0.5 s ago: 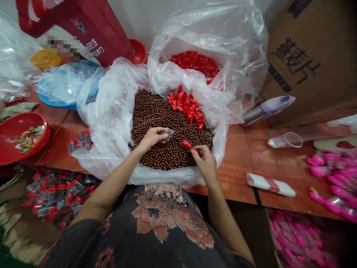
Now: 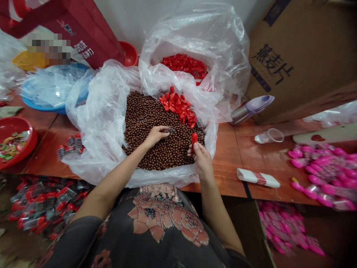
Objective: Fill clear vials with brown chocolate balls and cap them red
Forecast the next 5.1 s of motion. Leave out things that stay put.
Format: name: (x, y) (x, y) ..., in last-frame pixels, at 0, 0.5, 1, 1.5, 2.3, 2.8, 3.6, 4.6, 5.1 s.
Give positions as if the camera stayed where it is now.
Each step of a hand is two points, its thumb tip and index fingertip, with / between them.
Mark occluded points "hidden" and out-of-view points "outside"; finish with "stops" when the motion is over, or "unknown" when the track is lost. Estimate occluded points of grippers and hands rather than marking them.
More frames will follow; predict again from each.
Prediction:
clear plastic vial: (168, 131) (163, 138) (163, 141) (164, 145) (164, 147) (164, 149) (169, 149) (157, 155) hidden
red plastic cap: (194, 138) (181, 144) (177, 144) (182, 141) (176, 140) (168, 143) (173, 144) (159, 146) hidden
red plastic cap: hidden (187, 135) (186, 136) (183, 151) hidden hidden (183, 140) hidden hidden
left hand: (170, 135)/(172, 130) (164, 140)/(165, 134) (163, 144)/(165, 137) (161, 149)/(165, 141) (163, 152)/(165, 143) (166, 153)/(168, 144) (172, 154)/(173, 144) (155, 138)/(159, 134) unknown
right hand: (194, 143)/(191, 143) (181, 141)/(182, 137) (180, 139)/(185, 130) (182, 140)/(182, 133) (175, 142)/(174, 135) (168, 149)/(166, 139) (176, 147)/(180, 134) (157, 163)/(161, 141) (194, 123)/(196, 121)

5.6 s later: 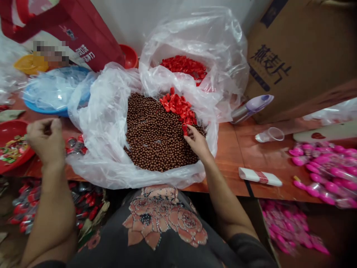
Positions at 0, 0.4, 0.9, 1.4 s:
red plastic cap: (185, 130) (179, 142) (185, 141) (183, 143)
right hand: (187, 135)/(186, 125) (184, 145)/(183, 144) (186, 146)/(184, 134) (183, 145)/(181, 139)

